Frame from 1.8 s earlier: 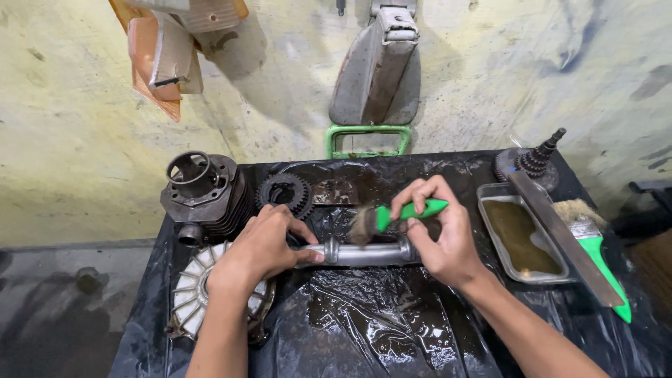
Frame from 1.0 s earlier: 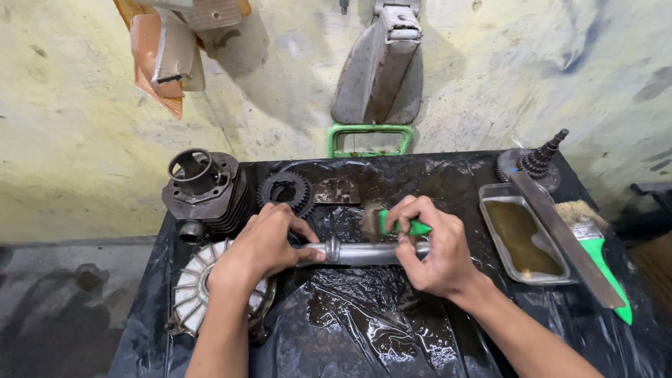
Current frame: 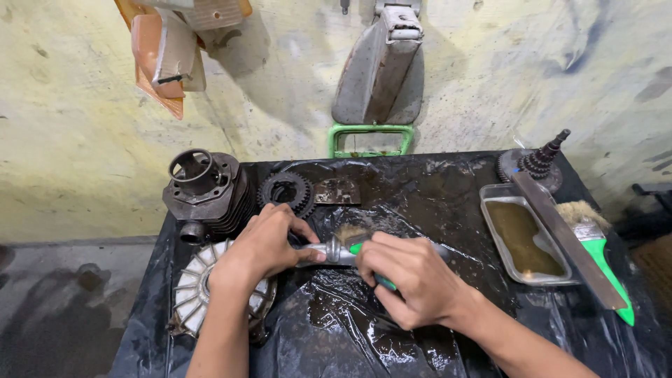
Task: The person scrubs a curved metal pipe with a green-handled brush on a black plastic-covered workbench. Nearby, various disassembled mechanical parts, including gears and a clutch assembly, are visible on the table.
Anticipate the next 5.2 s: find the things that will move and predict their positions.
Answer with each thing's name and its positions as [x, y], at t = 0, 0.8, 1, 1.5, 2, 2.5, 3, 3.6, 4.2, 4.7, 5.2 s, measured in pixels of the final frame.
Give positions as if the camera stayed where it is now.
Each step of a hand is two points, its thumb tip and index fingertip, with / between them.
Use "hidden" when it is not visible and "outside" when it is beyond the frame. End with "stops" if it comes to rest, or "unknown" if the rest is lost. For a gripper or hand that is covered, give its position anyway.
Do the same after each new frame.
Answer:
green-handled brush: [363, 253] [365, 243] [386, 247] [422, 287] [448, 296] [453, 295] [388, 283] [458, 254] [436, 236] [397, 242] [397, 244]
curved silver metal pipe: [351, 255] [352, 255] [361, 254] [368, 253] stops
right hand: [382, 277]/[375, 282] [401, 273]/[386, 287] [407, 275]/[402, 287] [435, 304]/[440, 307] [460, 323]/[465, 323] [467, 315]/[472, 311] [406, 299]/[403, 300] [484, 260]/[490, 254] [460, 238]/[470, 233] [420, 242]/[428, 238] [410, 254]/[418, 256]

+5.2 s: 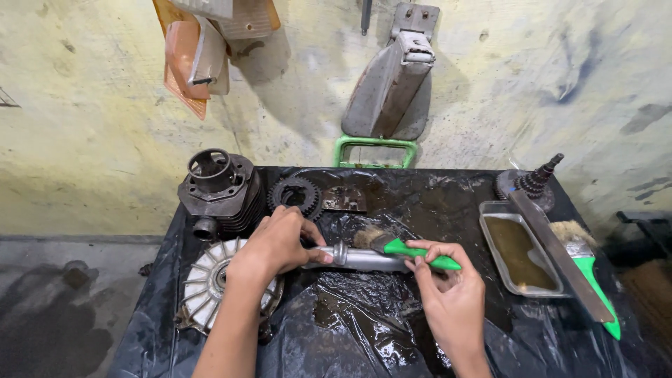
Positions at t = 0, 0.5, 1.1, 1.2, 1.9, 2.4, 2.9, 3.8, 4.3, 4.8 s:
green-handled brush: [405, 250] [438, 274] [458, 276] [492, 279] [351, 274] [499, 269] [504, 269] [534, 279] [519, 276] [502, 278]
left hand: [330, 261]/[323, 248] [328, 261]/[323, 249] [336, 224]/[316, 224] [339, 212]/[315, 213] [309, 185]/[312, 210] [326, 198]/[315, 208] [336, 235]/[321, 242] [338, 230]/[321, 242] [341, 234]/[324, 239] [339, 233]/[323, 236]
right hand: [418, 260]/[425, 262] [458, 287]/[472, 298] [487, 296]/[507, 296] [526, 303]/[547, 305] [377, 287]/[379, 291] [534, 293]/[550, 282] [534, 284]/[555, 272] [556, 286]/[583, 276] [537, 286]/[556, 277] [514, 291]/[532, 266]

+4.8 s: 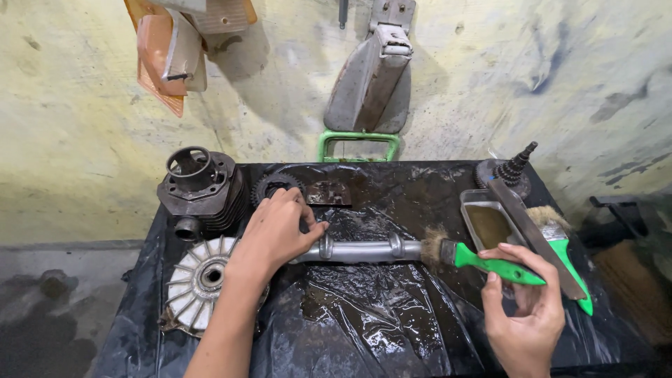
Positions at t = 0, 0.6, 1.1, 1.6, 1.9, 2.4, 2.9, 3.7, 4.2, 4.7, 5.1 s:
green-handled brush: [481, 261] [481, 261] [485, 263] [487, 265] [477, 277] [455, 281] [496, 274] [419, 189] [425, 196] [393, 216] [390, 216]
left hand: [324, 226]/[308, 230] [324, 226]/[308, 230] [325, 226]/[309, 231] [324, 227]/[306, 233] [324, 227]/[306, 233] [324, 228]/[305, 234] [323, 229]/[305, 238] [312, 234]/[302, 241] [305, 266]/[295, 250] [306, 271]/[296, 252] [304, 272]/[296, 253]
right hand: [493, 273]/[508, 248] [494, 273]/[513, 251] [496, 271]/[512, 253] [500, 273]/[516, 258] [492, 285]/[509, 277] [467, 287]/[481, 275] [510, 279]/[531, 273] [433, 172]/[437, 152] [441, 181]/[452, 160] [409, 198]/[412, 171] [409, 196]/[411, 178]

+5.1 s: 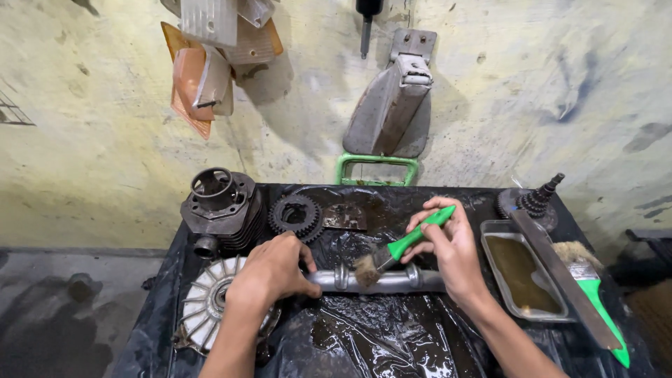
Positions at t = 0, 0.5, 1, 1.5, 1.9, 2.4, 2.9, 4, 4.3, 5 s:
green-handled brush: [405, 243] [383, 266] [395, 260] [373, 273] [328, 273] [318, 272] [402, 231] [430, 243] [407, 233] [390, 254]
curved silver metal pipe: [382, 281] [357, 280] [365, 278] [351, 278] [365, 284] [365, 284] [365, 284] [375, 281] stops
left hand: [316, 296]/[309, 275] [314, 297]/[312, 276] [316, 295]/[309, 274] [312, 286]/[309, 269] [294, 204]/[289, 207] [262, 188]/[278, 192] [318, 229]/[314, 241] [329, 286]/[326, 272] stops
right hand: [425, 223]/[428, 205] [397, 244]/[394, 223] [411, 239]/[407, 210] [386, 258]/[381, 230] [338, 272]/[340, 255] [333, 278]/[336, 273] [415, 223]/[428, 202] [446, 222]/[456, 204] [420, 222]/[430, 211] [395, 254]/[404, 246]

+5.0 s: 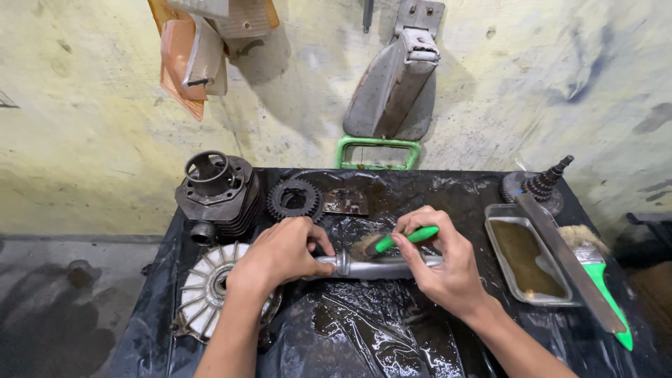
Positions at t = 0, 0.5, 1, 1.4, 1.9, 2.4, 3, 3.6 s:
green-handled brush: [393, 240] [400, 245] [407, 243] [386, 244] [407, 247] [416, 232] [398, 245] [398, 245]
right hand: [398, 240]/[408, 232] [406, 236]/[418, 228] [416, 234]/[430, 230] [390, 244]/[398, 232] [418, 238]/[433, 236] [421, 234]/[432, 226] [396, 261]/[398, 251] [400, 264]/[394, 254]

